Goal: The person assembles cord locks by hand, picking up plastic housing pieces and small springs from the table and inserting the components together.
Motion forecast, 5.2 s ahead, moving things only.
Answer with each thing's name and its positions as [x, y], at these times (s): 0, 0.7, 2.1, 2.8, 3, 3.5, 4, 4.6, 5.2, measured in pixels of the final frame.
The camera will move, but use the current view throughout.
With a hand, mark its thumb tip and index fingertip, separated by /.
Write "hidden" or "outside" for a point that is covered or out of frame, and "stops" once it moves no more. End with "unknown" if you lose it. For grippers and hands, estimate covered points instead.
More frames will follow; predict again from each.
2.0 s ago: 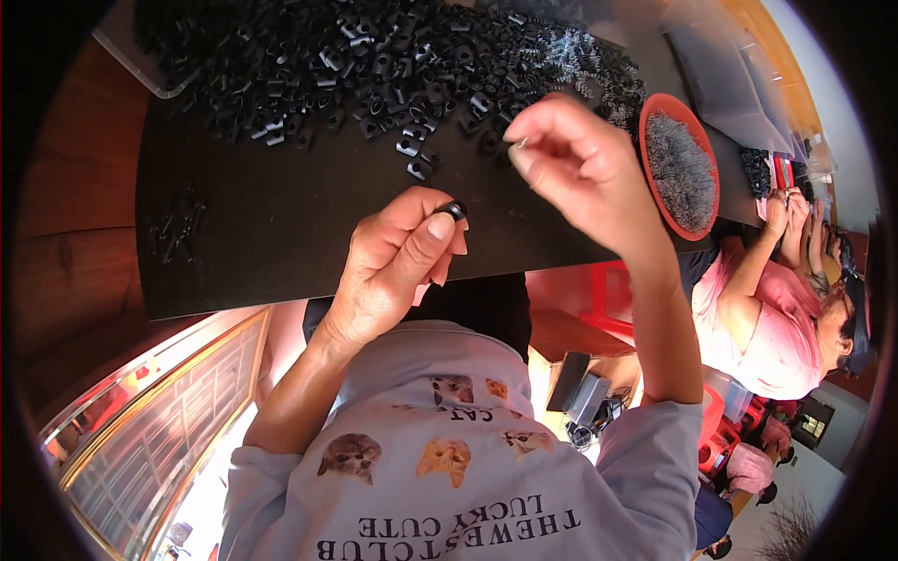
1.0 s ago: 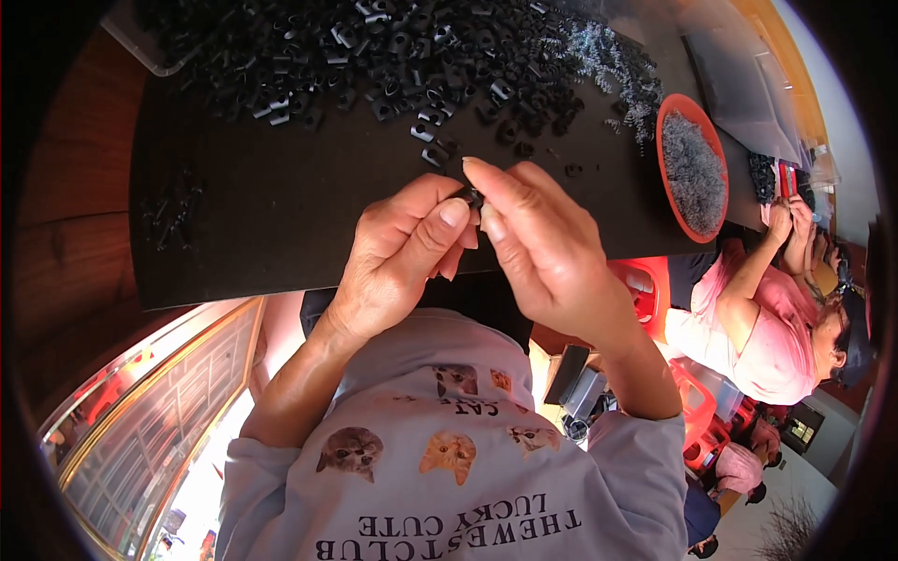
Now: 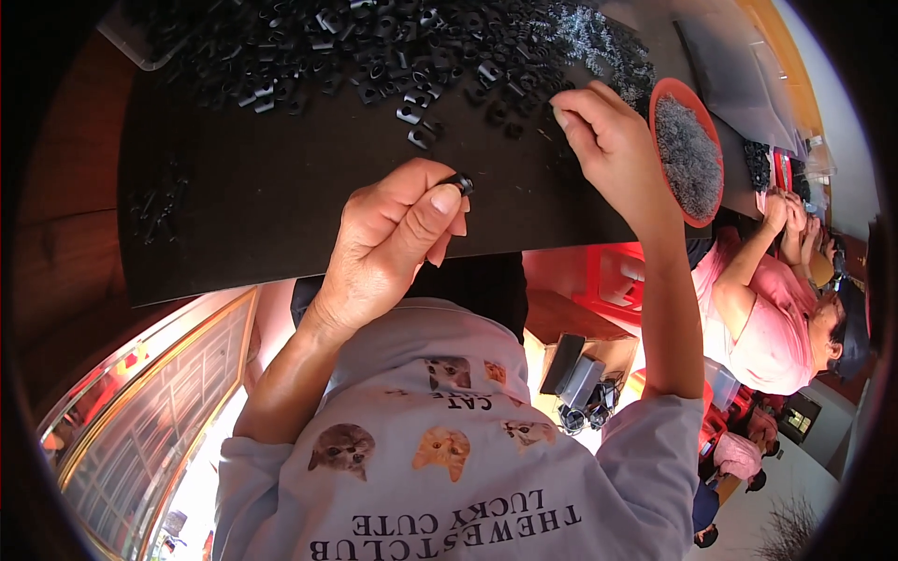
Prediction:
black cord lock housing: [459, 185] [458, 183] [464, 182] [453, 169] [445, 164] [478, 182] hidden hidden hidden
black cord lock plunger: hidden [550, 99] [476, 175] [461, 163] [452, 159] [489, 160] hidden hidden hidden
left hand: [452, 187]/[463, 207] [453, 186]/[463, 202] [449, 180]/[471, 198] [447, 170]/[464, 195] [439, 168]/[460, 190] [435, 167]/[472, 196] [439, 183]/[463, 211] [470, 222]/[467, 238] [474, 211]/[475, 227]
right hand: [566, 112]/[563, 104] [554, 103]/[563, 95] [494, 165]/[488, 165] [473, 160]/[462, 155] [466, 164]/[462, 146] [476, 197]/[498, 150] outside [493, 70]/[483, 55] [487, 129]/[483, 111]

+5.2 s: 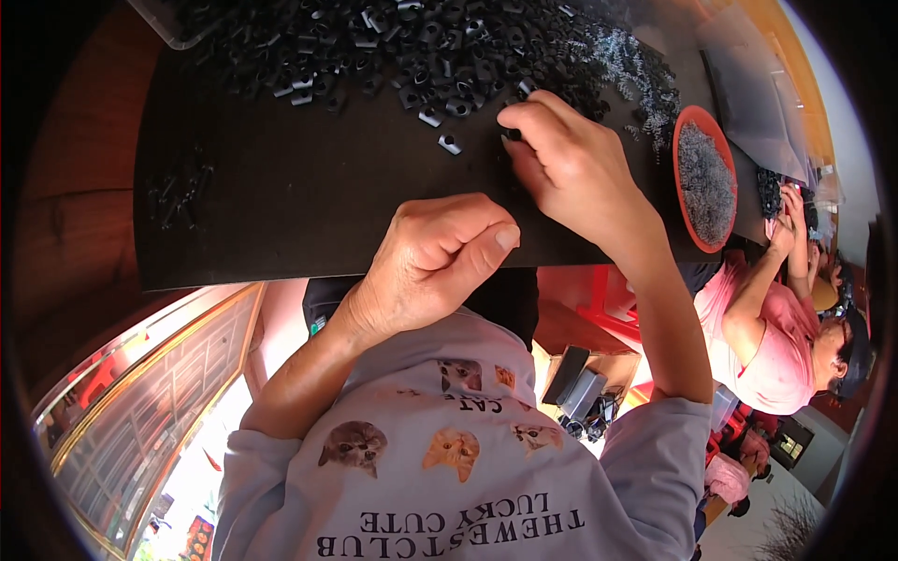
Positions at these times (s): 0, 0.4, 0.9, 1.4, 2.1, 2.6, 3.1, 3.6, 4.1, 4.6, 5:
black cord lock housing: [511, 133] [509, 201] [511, 206] [511, 212] [497, 195] stops
small metal spring: hidden hidden hidden [601, 86] [544, 184] [495, 192] [499, 188] [503, 195] [503, 197] [501, 198] [497, 192]
left hand: [511, 227]/[508, 242] [509, 204]/[508, 201] [508, 202]/[504, 220] [510, 215]/[502, 225] [485, 187]/[498, 203] [472, 182]/[492, 196] [479, 182]/[491, 201] [481, 187]/[496, 205] [481, 191]/[494, 207] [482, 192]/[492, 206] [473, 185]/[493, 199]
right hand: [525, 145]/[524, 128] [533, 214]/[518, 185] [607, 118]/[604, 95] [613, 89]/[612, 82] [555, 168]/[548, 162] [504, 211]/[510, 180] [648, 77]/[637, 52] [630, 107]/[620, 89] [617, 103]/[612, 88] [617, 116]/[611, 103] [560, 185]/[550, 164]

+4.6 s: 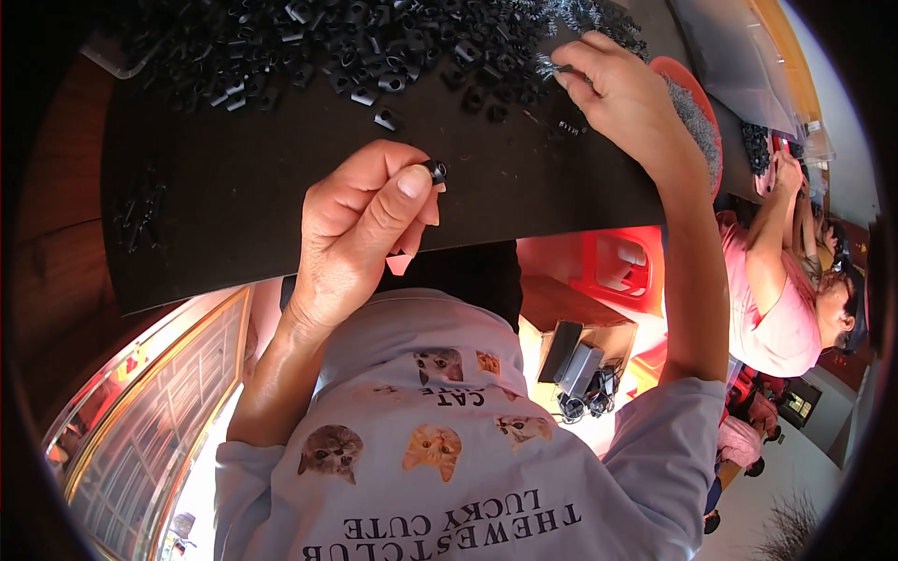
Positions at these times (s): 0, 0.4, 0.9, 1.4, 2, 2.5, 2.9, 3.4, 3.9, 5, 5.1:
black cord lock housing: [434, 171] [429, 167] [428, 168] [436, 172] [437, 172] [437, 170] [439, 173] [433, 175] [419, 154] [425, 165] [428, 163]
black cord lock plunger: hidden hidden hidden [496, 110] [489, 131] [464, 153] [452, 166] [437, 164] [425, 146] stops
left hand: [416, 168]/[434, 181] [405, 162]/[434, 174] [408, 163]/[434, 178] [416, 168]/[436, 179] [416, 168]/[436, 179] [415, 166]/[437, 178] [416, 168]/[437, 186] [422, 163]/[443, 175] [397, 151]/[425, 163] [403, 167]/[433, 172] [403, 167]/[433, 172]
right hand: [575, 72]/[567, 59] [505, 149]/[489, 126] [563, 113]/[560, 94] [518, 117]/[515, 105] [503, 141]/[485, 118] [474, 154]/[473, 142] [476, 159]/[467, 158] [452, 168]/[445, 158] [442, 148]/[444, 147] [437, 178]/[465, 135] [439, 179]/[465, 138]

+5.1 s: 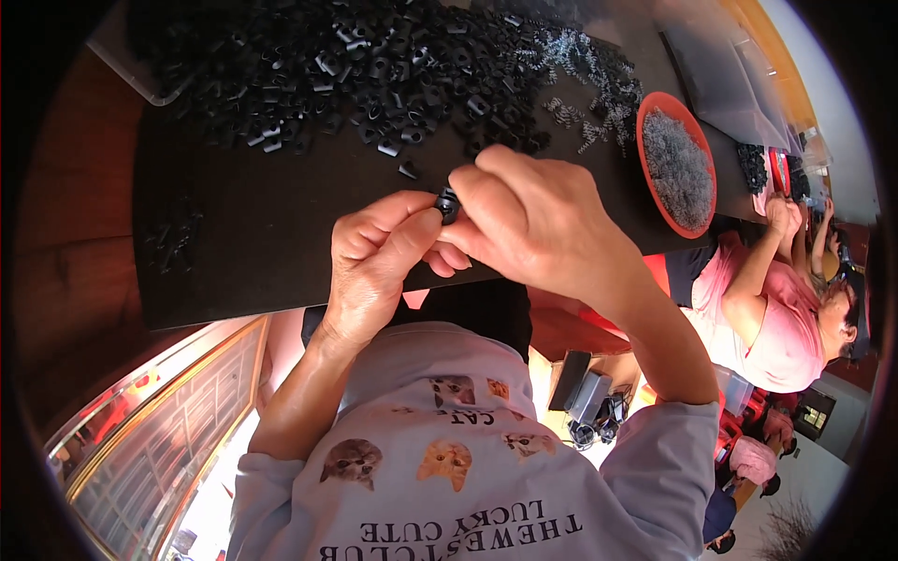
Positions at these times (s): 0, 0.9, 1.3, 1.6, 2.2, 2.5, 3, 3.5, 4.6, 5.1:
black cord lock housing: hidden hidden [501, 130] [500, 132] [459, 216] [466, 228] [462, 219] [459, 222] [455, 213] [423, 194]
small metal spring: hidden [570, 174] [570, 174] [570, 174] [570, 174] [570, 174] [526, 191] [471, 215] [457, 217] [448, 199]
left hand: [426, 213]/[451, 217] [452, 228]/[472, 248] [462, 236]/[469, 259] [460, 232]/[467, 254] [452, 216]/[454, 234] [462, 220]/[458, 243] [456, 219]/[456, 230] [449, 224]/[455, 223] [440, 218]/[452, 217] [403, 193]/[424, 198]
right hand: [456, 223]/[478, 188] outside [515, 144]/[521, 129] [517, 142]/[519, 131] [476, 228]/[470, 215] [509, 231]/[503, 209] [580, 166]/[566, 145] [488, 210]/[482, 204] [483, 237]/[456, 197] [488, 206]/[481, 188]

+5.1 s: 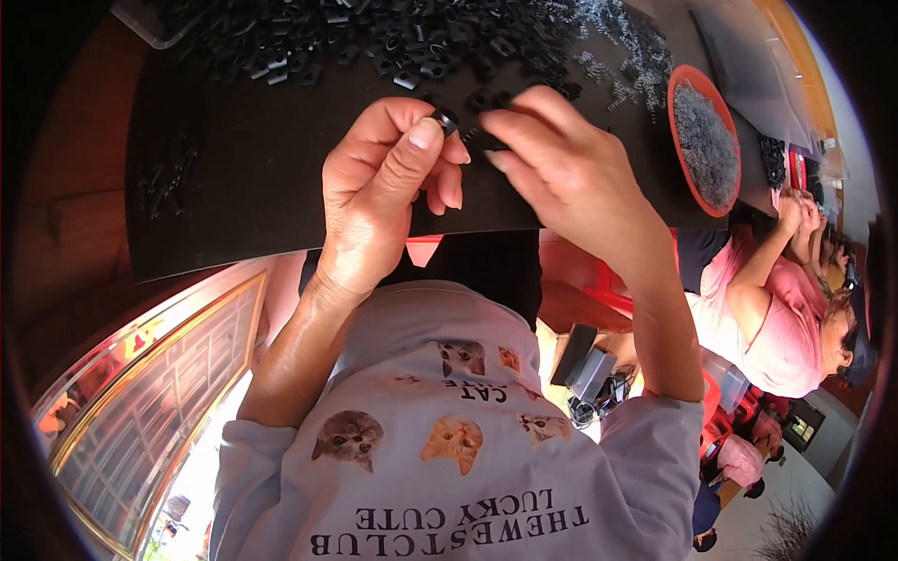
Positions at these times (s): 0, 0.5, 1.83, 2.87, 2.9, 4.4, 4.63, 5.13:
black cord lock housing: [443, 122] [420, 130] [452, 148] [468, 163] [467, 164] [472, 157] [472, 155] [479, 165]
small metal spring: [470, 135] [500, 125] [456, 151] [473, 161] [473, 161] [477, 153] [477, 151] hidden
black cord lock plunger: hidden hidden hidden hidden hidden [500, 129] [495, 135] [488, 157]
left hand: [421, 118]/[443, 129] [395, 123]/[424, 134] [429, 145]/[453, 154] [452, 164]/[471, 163] [451, 163]/[471, 164] [446, 152]/[471, 168] [450, 150]/[470, 169] [466, 157]/[478, 186]
right hand: [512, 148]/[506, 128] [513, 134]/[500, 109] [489, 164]/[464, 133] [530, 106]/[515, 88] [529, 105]/[518, 89] [507, 131]/[516, 120] [514, 135]/[511, 124] [507, 151]/[507, 159]

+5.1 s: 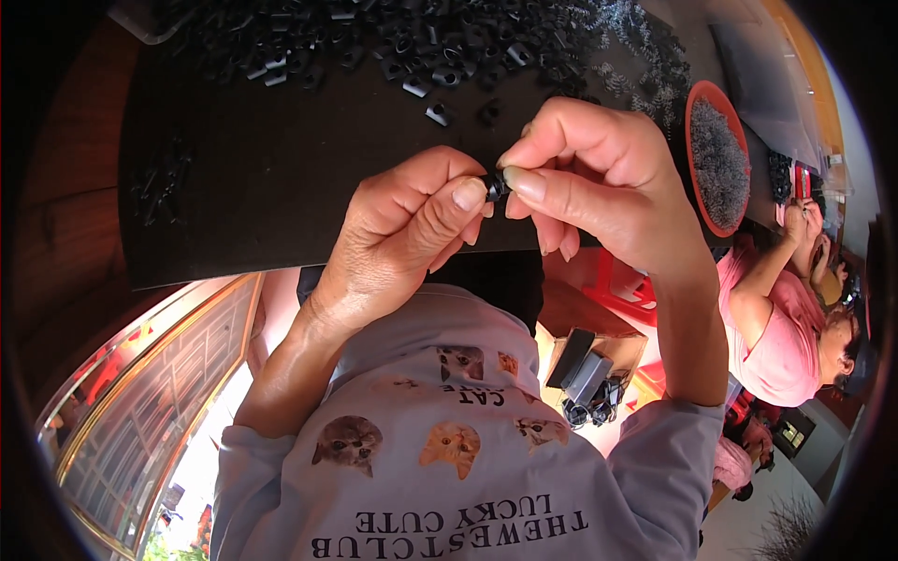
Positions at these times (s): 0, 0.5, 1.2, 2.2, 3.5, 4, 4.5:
black cord lock housing: [491, 187] [499, 186] [495, 177] [534, 164] hidden hidden hidden
black cord lock plunger: [502, 181] [515, 179] [502, 170] [542, 148] hidden hidden hidden
black cord lock housing: [490, 112] [490, 112] [490, 112] [490, 112] hidden [525, 99] [496, 166]
left hand: [479, 181]/[488, 207] [484, 175]/[494, 206] [488, 170]/[495, 204] [464, 157]/[499, 180] [488, 189]/[503, 213] [484, 178]/[502, 204] [482, 169]/[501, 185]
right hand: [523, 176]/[522, 183] [536, 170]/[538, 176] [510, 177]/[508, 178] [532, 173]/[544, 135] [530, 126]/[526, 115] [534, 108]/[537, 94] [501, 186]/[487, 153]

